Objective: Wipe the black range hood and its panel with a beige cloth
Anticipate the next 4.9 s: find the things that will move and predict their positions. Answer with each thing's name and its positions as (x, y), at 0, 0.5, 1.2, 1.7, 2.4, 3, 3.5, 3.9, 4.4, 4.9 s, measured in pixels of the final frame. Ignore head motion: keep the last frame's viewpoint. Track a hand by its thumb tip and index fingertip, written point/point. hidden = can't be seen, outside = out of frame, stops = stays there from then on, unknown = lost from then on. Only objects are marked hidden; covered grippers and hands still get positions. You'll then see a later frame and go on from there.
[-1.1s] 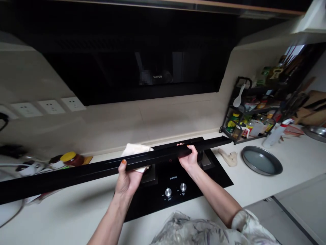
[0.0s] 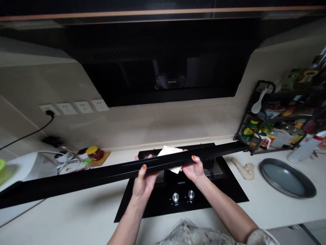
long black range hood tray panel: (155, 164) (153, 164) (154, 162) (154, 163) (157, 160) (160, 161) (163, 163) (164, 167) (165, 165) (161, 170)
folded beige cloth: (172, 155) (176, 174) (239, 129) (194, 142) (214, 133) (210, 140) (226, 134) (239, 129) (216, 147) (228, 141)
left hand: (149, 162)/(145, 154) (150, 160)/(149, 160) (137, 165)/(140, 161) (137, 167)/(140, 162) (135, 168)/(141, 164) (139, 169)/(142, 164) (148, 171)/(153, 170) (147, 179)/(154, 178) (146, 171)/(147, 163) (140, 172)/(138, 175)
right hand: (192, 156)/(187, 151) (177, 167)/(179, 166) (236, 137)/(239, 131) (194, 153)/(191, 144) (215, 143)/(209, 132) (210, 151)/(205, 140) unknown

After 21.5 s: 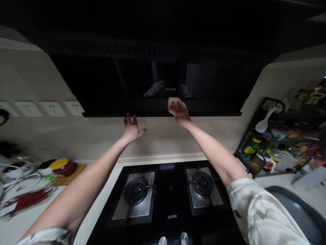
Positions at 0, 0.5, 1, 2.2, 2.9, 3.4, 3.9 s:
folded beige cloth: (174, 105) (232, 106) (172, 108) (124, 126) (164, 114) stops
left hand: (147, 130)/(134, 116) (133, 140)/(128, 128) (157, 145)/(155, 135) (122, 125)/(119, 120) (163, 123)/(173, 115) unknown
right hand: (177, 113)/(169, 107) (227, 111)/(225, 105) (171, 114)/(169, 107) (189, 130)/(188, 117) (202, 124)/(204, 110) stops

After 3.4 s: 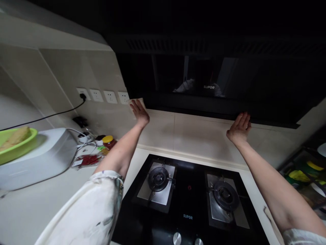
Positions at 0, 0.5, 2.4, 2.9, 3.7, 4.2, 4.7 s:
folded beige cloth: (194, 113) (194, 113) (144, 101) (146, 78) (178, 85) (163, 99) (164, 100)
crumpled tan rag: (270, 222) (270, 222) hidden hidden hidden (283, 213) (279, 206)
right hand: (230, 130)/(241, 114) (232, 131)/(241, 114) (233, 130)/(238, 115) (231, 130)/(238, 114) (231, 132)/(238, 114) (273, 209)/(281, 203) (270, 202)/(267, 206)

